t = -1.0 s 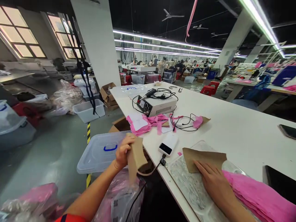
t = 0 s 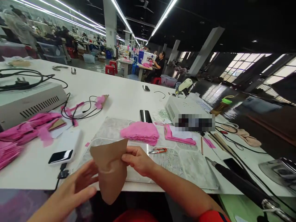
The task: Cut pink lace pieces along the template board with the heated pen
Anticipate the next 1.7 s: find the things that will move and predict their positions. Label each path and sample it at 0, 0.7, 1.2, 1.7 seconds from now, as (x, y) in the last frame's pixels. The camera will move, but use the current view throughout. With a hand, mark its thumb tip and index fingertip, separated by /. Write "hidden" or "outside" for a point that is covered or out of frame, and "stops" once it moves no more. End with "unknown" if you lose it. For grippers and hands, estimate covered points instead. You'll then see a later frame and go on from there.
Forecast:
brown cardboard template: (111, 169) (127, 166) (128, 163) (131, 164)
wooden pencil: (202, 146) (205, 139) (206, 140) (177, 141)
right hand: (121, 156)/(118, 155) (201, 141)/(201, 138) (204, 137)/(203, 139) (165, 147)/(165, 148)

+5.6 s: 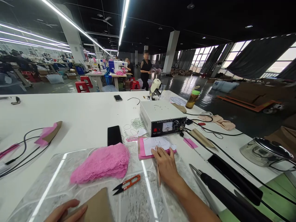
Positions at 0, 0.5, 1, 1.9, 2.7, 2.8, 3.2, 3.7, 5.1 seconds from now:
brown cardboard template: hidden hidden (92, 219) outside outside outside outside outside outside
wooden pencil: (158, 169) (157, 168) (157, 167) (117, 218) (91, 207) (90, 207) (85, 207) outside outside
right hand: (156, 160)/(151, 150) (157, 159)/(151, 150) (158, 157)/(151, 149) outside outside outside (86, 221)/(94, 215) (82, 209)/(83, 197) outside

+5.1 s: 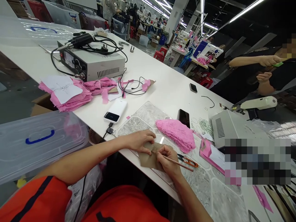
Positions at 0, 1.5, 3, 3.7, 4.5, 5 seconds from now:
brown cardboard template: (151, 157) (153, 156) (153, 156) (152, 156) (160, 156) (156, 154)
wooden pencil: (177, 163) (181, 163) (180, 163) (181, 163) (222, 199) (223, 200)
left hand: (151, 155)/(153, 146) (152, 156)/(153, 146) (152, 155)/(153, 146) (151, 155)/(152, 146) (154, 142)/(152, 137) (146, 151)/(148, 141)
right hand: (156, 153)/(159, 156) (161, 152)/(164, 155) (160, 151)/(163, 154) (161, 151)/(165, 155) (219, 184)/(215, 174) (235, 202)/(229, 193)

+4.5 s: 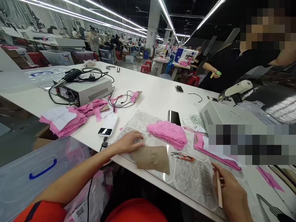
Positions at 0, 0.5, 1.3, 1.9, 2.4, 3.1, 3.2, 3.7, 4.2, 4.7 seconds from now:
brown cardboard template: (153, 158) (151, 158) (148, 153) (149, 131) (143, 117) (145, 119) (144, 119) (140, 115) stops
orange thread snips: (183, 157) (183, 157) (183, 157) (183, 157) (183, 157) (183, 157) (183, 157) (184, 159) (220, 174) (247, 180)
wooden pencil: (219, 187) (230, 192) (253, 166) (249, 173) stops
left hand: (145, 146)/(144, 142) (142, 157)/(142, 147) (138, 149)/(141, 143) (137, 129)/(138, 128) (136, 120)/(139, 122) (140, 118)/(142, 115) (140, 116)/(142, 115) (154, 134)/(159, 127) (158, 135)/(161, 129) (165, 134)/(165, 128)
right hand: (214, 173)/(211, 164) (241, 190)/(235, 183) (251, 172)/(252, 169) (183, 140)/(179, 138) (151, 117)/(147, 114) (157, 117)/(155, 112) (167, 123)/(164, 120) (189, 162)/(184, 158) (226, 180)/(221, 174) (247, 181)/(241, 173)

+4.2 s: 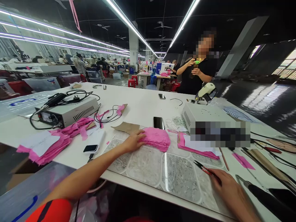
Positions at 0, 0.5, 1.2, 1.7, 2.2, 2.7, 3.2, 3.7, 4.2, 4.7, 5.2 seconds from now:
brown cardboard template: (127, 128) (127, 128) (127, 128) (124, 140) (126, 135) (122, 131) (123, 130) (117, 129) (124, 129) stops
orange thread snips: (204, 169) (221, 168) (234, 158) (236, 159) stops
black smartphone: (159, 123) (159, 123) (159, 123) (159, 123) (159, 123) (157, 123) (154, 120) (128, 126) (131, 125) stops
left hand: (144, 143)/(146, 137) (149, 140)/(150, 135) (146, 141)/(147, 136) (132, 136)/(134, 134) (134, 128)/(136, 127) (133, 136)/(134, 134) (135, 136)/(135, 132) (133, 135)/(131, 134) (146, 145)/(147, 141) (145, 140)/(146, 141) (144, 135)/(144, 138)
right hand: (210, 174)/(206, 169) (224, 169)/(220, 163) (200, 143)/(198, 141) (165, 144)/(163, 143) (166, 142)/(165, 141) (154, 125)/(161, 123) (153, 123)/(157, 115) (135, 128)/(130, 120) (165, 144)/(164, 141) (168, 142)/(166, 143) (166, 142)/(165, 143)

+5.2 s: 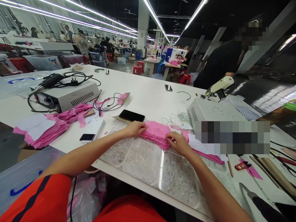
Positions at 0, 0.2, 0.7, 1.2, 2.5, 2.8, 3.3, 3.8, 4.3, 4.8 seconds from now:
single pink lace piece: hidden hidden (157, 128) (156, 127) (157, 128) (159, 128) (151, 160) stops
left hand: (144, 129)/(144, 132) (144, 127)/(144, 129) (146, 126)/(147, 127) (145, 122)/(145, 125) (148, 124)/(145, 124) (146, 121)/(146, 123) (132, 157)/(135, 158) (132, 160)/(139, 162) (125, 167)/(137, 168) (124, 167)/(137, 169)
right hand: (168, 139)/(166, 140) (169, 136)/(167, 139) (169, 136)/(168, 138) (169, 136)/(167, 136) (171, 133)/(170, 133) (175, 130)/(174, 131) (169, 172)/(165, 171) (152, 170)/(149, 172) (139, 165)/(138, 167) (139, 166)/(139, 169)

